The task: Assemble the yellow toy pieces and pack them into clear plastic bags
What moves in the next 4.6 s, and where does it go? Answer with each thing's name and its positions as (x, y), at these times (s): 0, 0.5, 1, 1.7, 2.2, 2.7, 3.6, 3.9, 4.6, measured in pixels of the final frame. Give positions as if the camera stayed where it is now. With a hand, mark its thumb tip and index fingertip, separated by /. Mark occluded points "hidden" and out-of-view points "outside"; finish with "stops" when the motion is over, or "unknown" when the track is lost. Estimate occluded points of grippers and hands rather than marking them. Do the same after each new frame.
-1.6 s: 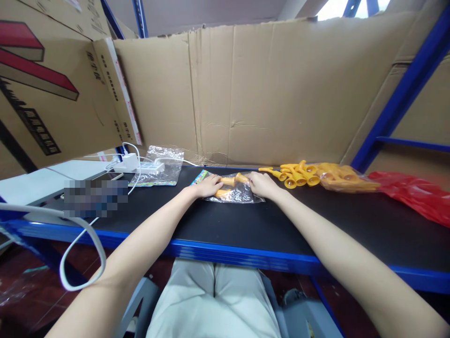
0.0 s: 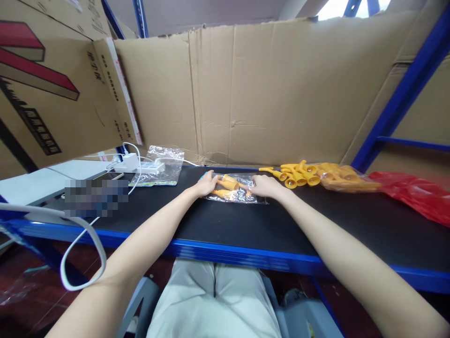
clear plastic bag with colorful header: (231, 188) (230, 187) (227, 185) (224, 181) (222, 182) (225, 184) stops
yellow toy horn: (271, 171) (271, 171) (271, 171) (270, 172) (264, 180) (251, 184) (238, 189) (229, 188) hidden
left hand: (218, 176)/(214, 172) (218, 176)/(216, 170) (219, 180)/(219, 181) (211, 174)/(211, 169) (197, 168)/(201, 169) (209, 172)/(212, 175) (221, 179)/(215, 167) (215, 168)/(214, 165) (211, 176)/(213, 169)
right hand: (248, 189)/(252, 184) (242, 186)/(242, 175) (238, 184)/(239, 180) (270, 175)/(269, 175) (265, 183)/(258, 179) (251, 189)/(247, 182) (244, 184)/(238, 182) (245, 185)/(240, 184) (279, 182)/(277, 182)

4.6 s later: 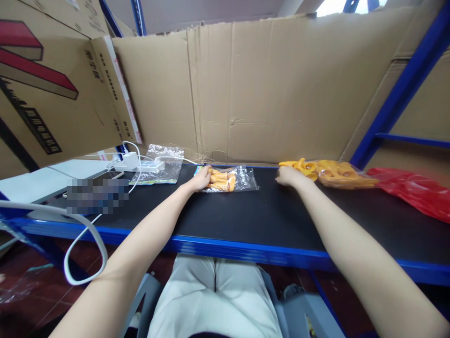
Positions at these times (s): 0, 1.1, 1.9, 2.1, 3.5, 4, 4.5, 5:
yellow toy horn: (290, 166) (263, 174) (238, 175) (229, 178) (226, 178) hidden hidden hidden
right hand: (278, 179)/(277, 179) (270, 175)/(260, 175) (241, 180)/(236, 177) (237, 182)/(229, 174) (237, 182)/(234, 176) (237, 183)/(231, 178) unknown

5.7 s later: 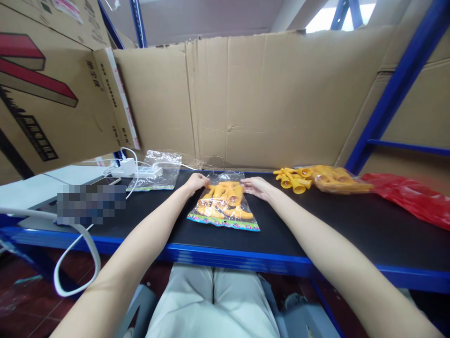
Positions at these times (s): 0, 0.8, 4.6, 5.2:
clear plastic bag with colorful header: (224, 202) (221, 205) (336, 172) (336, 172)
clear plastic bag with colorful header: (158, 171) (158, 171) (158, 170) (201, 173)
left hand: (211, 180)/(208, 182) (204, 184)/(204, 183) (191, 184)/(183, 176) (217, 197)/(215, 187)

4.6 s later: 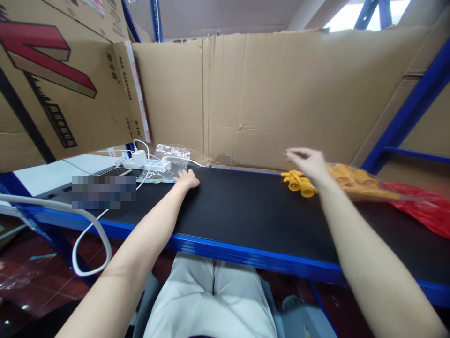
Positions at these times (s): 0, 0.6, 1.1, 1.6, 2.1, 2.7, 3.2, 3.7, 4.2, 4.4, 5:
clear plastic bag with colorful header: (167, 164) (210, 169) (243, 184) (232, 178) (227, 177) (224, 176) stops
yellow toy horn: hidden hidden hidden hidden hidden (296, 174) (285, 171) (249, 183) (255, 186) (261, 185) (257, 186)
left hand: (198, 180)/(191, 172) (224, 194)/(222, 185) (224, 181)/(226, 181) (219, 184)/(220, 180) (215, 183)/(217, 178) (212, 182)/(213, 177) (211, 182)/(214, 178) (214, 181)/(213, 182) stops

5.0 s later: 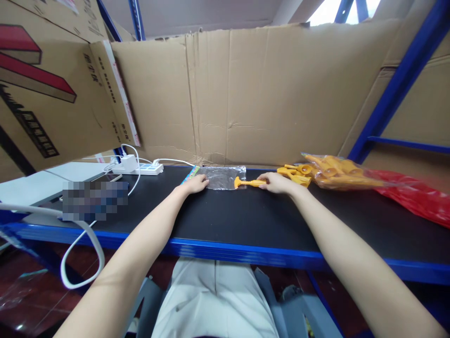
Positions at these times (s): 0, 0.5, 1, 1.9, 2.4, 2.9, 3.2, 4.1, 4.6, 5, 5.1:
clear plastic bag with colorful header: (217, 177) (205, 176) (206, 176) (220, 180) (234, 181) (244, 183) (242, 182) (231, 181) (224, 181) stops
yellow toy horn: (250, 183) (243, 184) (240, 182) (231, 185) (233, 181) (229, 182) (225, 182) (216, 186) (213, 187) stops
yellow toy horn: hidden hidden hidden hidden hidden hidden hidden hidden (290, 176) (265, 171) (264, 178)
left hand: (209, 181)/(208, 184) (228, 185)/(221, 184) (232, 186)/(224, 189) (194, 176)/(190, 174) (204, 182)/(206, 177) (214, 184)/(214, 179) (212, 182)/(210, 178) (213, 179)/(211, 183) (214, 177)/(214, 176) (211, 179)/(213, 174) (210, 179)/(212, 174)
right hand: (261, 187)/(256, 184) (252, 189)/(250, 185) (249, 185)/(248, 183) (240, 191)/(238, 188) (241, 187)/(243, 189) (237, 189)/(236, 188) (238, 188)/(235, 184) (261, 176)/(254, 176) (289, 185)/(287, 182) (271, 178)/(271, 174) (270, 183)/(268, 179)

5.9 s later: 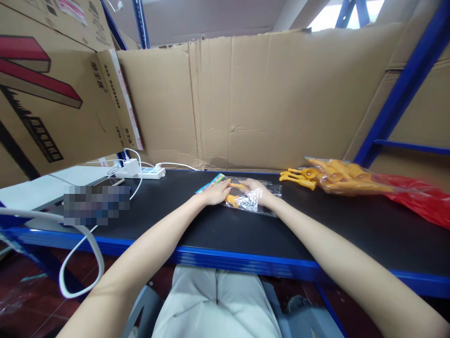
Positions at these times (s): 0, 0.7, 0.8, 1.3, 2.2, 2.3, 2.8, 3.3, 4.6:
clear plastic bag with colorful header: (243, 194) (242, 191) (242, 190) (243, 191) (241, 190) (241, 190) (228, 183) stops
yellow toy horn: (229, 199) (227, 195) (227, 195) (228, 195) (226, 194) (226, 194) (215, 189) stops
yellow toy horn: (238, 186) (233, 183) (232, 183) (233, 183) (232, 184) (232, 183) (220, 179) stops
yellow toy horn: (299, 180) (299, 180) (299, 180) (299, 180) (299, 180) (299, 180) (294, 179) (290, 179) (258, 181)
left hand: (231, 188)/(232, 182) (221, 180)/(225, 177) (222, 181)/(226, 178) (220, 188)/(224, 180) (223, 187)/(228, 184) (224, 187)/(228, 184) (213, 183)/(215, 180) (213, 183)/(214, 180) (212, 185)/(214, 185)
right hand: (241, 189)/(237, 185) (246, 191)/(242, 181) (247, 191)/(243, 181) (245, 194)/(244, 194) (245, 199)/(238, 199) (247, 198)/(241, 198) (297, 178)/(301, 171) (293, 184)/(295, 183) (264, 185)/(260, 181)

